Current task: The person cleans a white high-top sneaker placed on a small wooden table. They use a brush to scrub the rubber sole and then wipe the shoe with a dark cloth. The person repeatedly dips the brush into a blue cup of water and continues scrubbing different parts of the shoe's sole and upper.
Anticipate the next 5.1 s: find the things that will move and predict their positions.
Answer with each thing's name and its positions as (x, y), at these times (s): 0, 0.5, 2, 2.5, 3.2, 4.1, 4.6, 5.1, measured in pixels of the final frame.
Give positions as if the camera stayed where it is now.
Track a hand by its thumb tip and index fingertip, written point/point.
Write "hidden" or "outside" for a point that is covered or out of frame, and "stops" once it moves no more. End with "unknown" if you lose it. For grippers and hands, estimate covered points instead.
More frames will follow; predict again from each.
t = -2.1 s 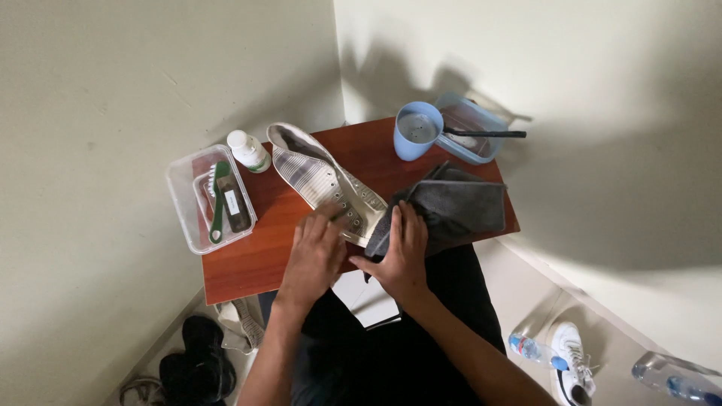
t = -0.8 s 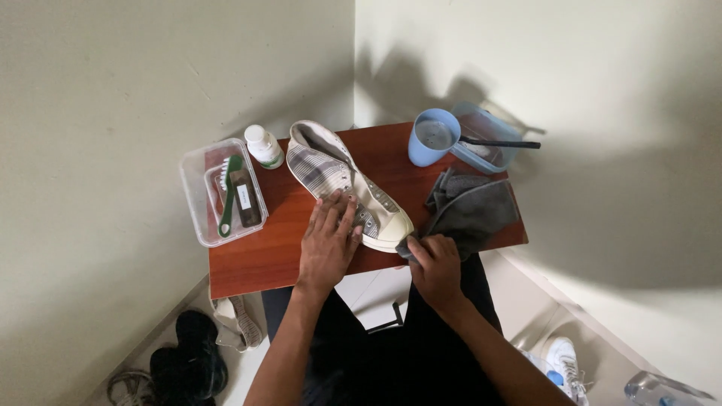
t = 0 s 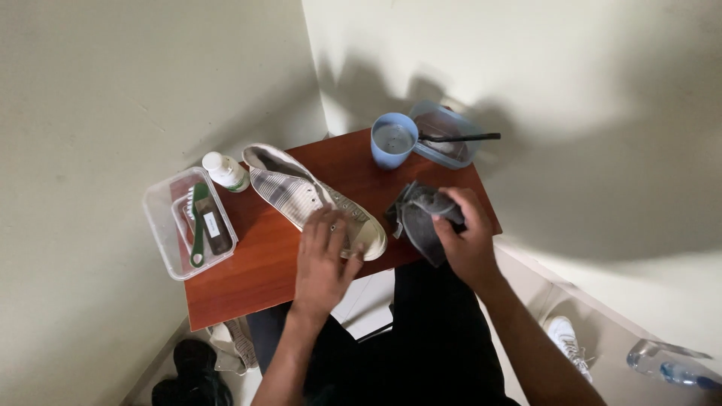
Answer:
white striped high-top sneaker: (312, 201) (309, 205) (309, 205) (309, 205) (309, 205) (318, 206) (293, 222) (300, 220)
dark gray cloth: (426, 220) (432, 212) (452, 227) (453, 222) (431, 211) stops
black toothbrush: (458, 138) (458, 138) (449, 130) (444, 137) (437, 133) (435, 168) (359, 276) (356, 279)
left hand: (366, 243)/(352, 214) (434, 238)/(426, 204) (454, 181)/(449, 164) (453, 182)/(444, 166) (398, 178)/(389, 163) (368, 267)/(354, 235) (340, 301)/(315, 272) (339, 312)/(320, 269)
right hand: (438, 212)/(443, 188) (434, 228)/(445, 195) (464, 127)/(470, 135) (463, 145)/(460, 146) (457, 139)/(447, 132) (447, 183)/(445, 166) (362, 272)/(386, 273) (343, 274)/(380, 265)

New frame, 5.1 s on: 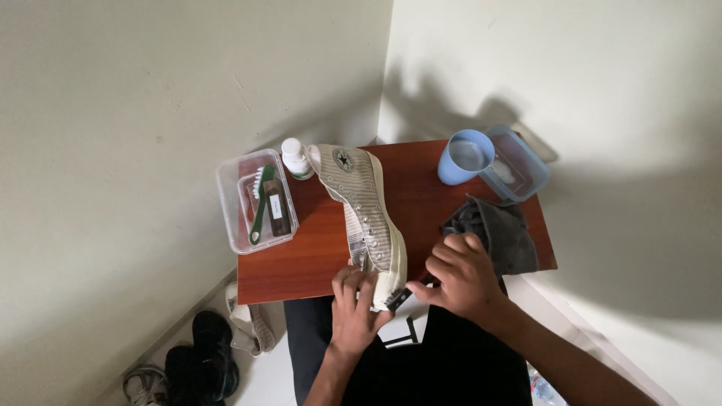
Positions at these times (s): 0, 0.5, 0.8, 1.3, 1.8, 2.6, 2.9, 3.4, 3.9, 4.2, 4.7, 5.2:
white striped high-top sneaker: (365, 219) (368, 220) (376, 219) (367, 219) (376, 215) (379, 214) (383, 213) (386, 214) (387, 213) (395, 211) (396, 210) (387, 212)
black toothbrush: (415, 288) (418, 279) (417, 292) (418, 296) (423, 285) (424, 267) (421, 276) (423, 263) (416, 257) (412, 276) (408, 284) (425, 263)
left hand: (393, 316)/(376, 270) (401, 315)/(376, 271) (409, 314)/(381, 268) (405, 305)/(371, 270) (408, 310)/(379, 262) (411, 295)/(383, 263) (413, 297)/(384, 263) (413, 296)/(386, 265) (413, 288)/(388, 259) (415, 297)/(393, 258) (414, 305)/(393, 256) (407, 292)/(380, 253)
right hand: (405, 280)/(442, 278) (419, 268)/(456, 267) (411, 284)/(449, 277) (405, 292)/(444, 282) (420, 272)/(458, 276) (426, 254)/(461, 256) (419, 263)/(454, 264) (423, 248)/(457, 251) (411, 242)/(449, 237) (402, 258)/(440, 254) (401, 266)/(431, 259) (427, 245)/(458, 257)

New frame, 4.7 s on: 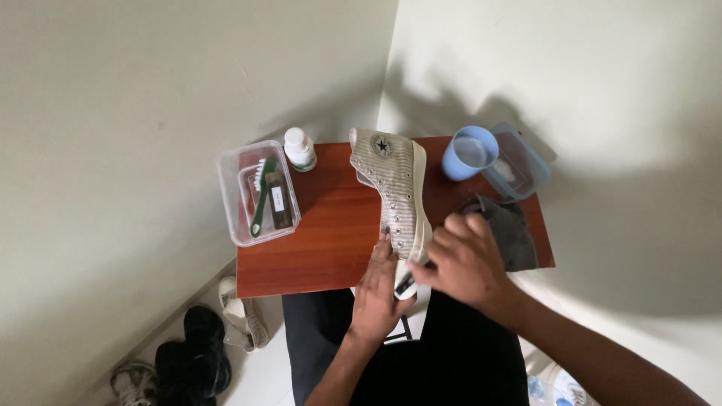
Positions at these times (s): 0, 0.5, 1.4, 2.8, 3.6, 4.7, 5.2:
white striped high-top sneaker: (400, 204) (390, 206) (386, 207) (389, 206) (378, 207) stops
black toothbrush: (413, 277) (429, 257) (417, 283) (412, 269) (405, 293) (411, 267) (410, 279)
left hand: (418, 298)/(396, 250) (409, 286)/(383, 246) (400, 291)/(380, 250) (416, 282)/(388, 251) (412, 286)/(375, 253) (403, 277)/(375, 254) (410, 279)/(379, 252)
right hand: (407, 259)/(436, 253) (431, 239)/(462, 252) (416, 262)/(451, 269) (416, 240)/(437, 255) (405, 275)/(431, 287) (415, 240)/(435, 255) (410, 248)/(431, 263)

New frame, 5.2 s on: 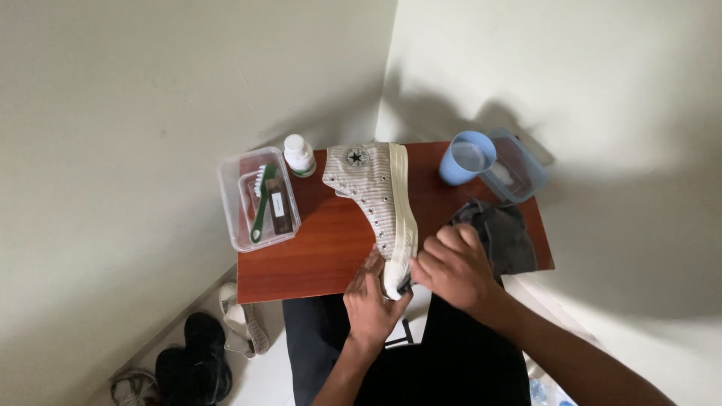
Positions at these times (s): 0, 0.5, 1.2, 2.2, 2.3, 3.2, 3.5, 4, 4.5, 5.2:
black toothbrush: (411, 283) (406, 275) (420, 255) (415, 276) (417, 254) (424, 274) (423, 279) (424, 260) (423, 262) (404, 285)
left hand: (411, 283)/(380, 257) (407, 285)/(377, 256) (423, 289)/(392, 248) (411, 298)/(396, 249) (411, 299)/(395, 246) (409, 301)/(397, 249) (413, 297)/(394, 249) (407, 293)/(388, 249) stops
right hand: (411, 252)/(431, 267) (405, 248)/(424, 259) (421, 230)/(439, 239) (413, 247)/(434, 261) (420, 228)/(439, 239) (431, 245)/(450, 267) (430, 252)/(450, 270) (431, 231)/(448, 249) (430, 233)/(449, 254) (405, 257)/(423, 270)

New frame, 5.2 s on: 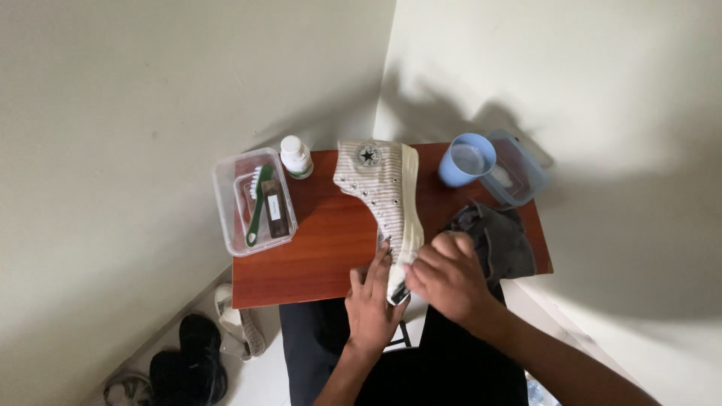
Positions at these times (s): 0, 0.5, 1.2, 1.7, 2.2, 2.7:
black toothbrush: (404, 290) (403, 273) (416, 264) (417, 263) (407, 300) (411, 300)
left hand: (405, 298)/(389, 256) (399, 286)/(378, 252) (405, 292)/(386, 254) (411, 292)/(396, 256) (417, 290)/(408, 258) (403, 286)/(396, 256)
right hand: (405, 261)/(423, 275) (406, 245)/(426, 260) (422, 233)/(441, 251) (420, 239)/(440, 251) (408, 275)/(426, 287) (416, 276)/(434, 290)

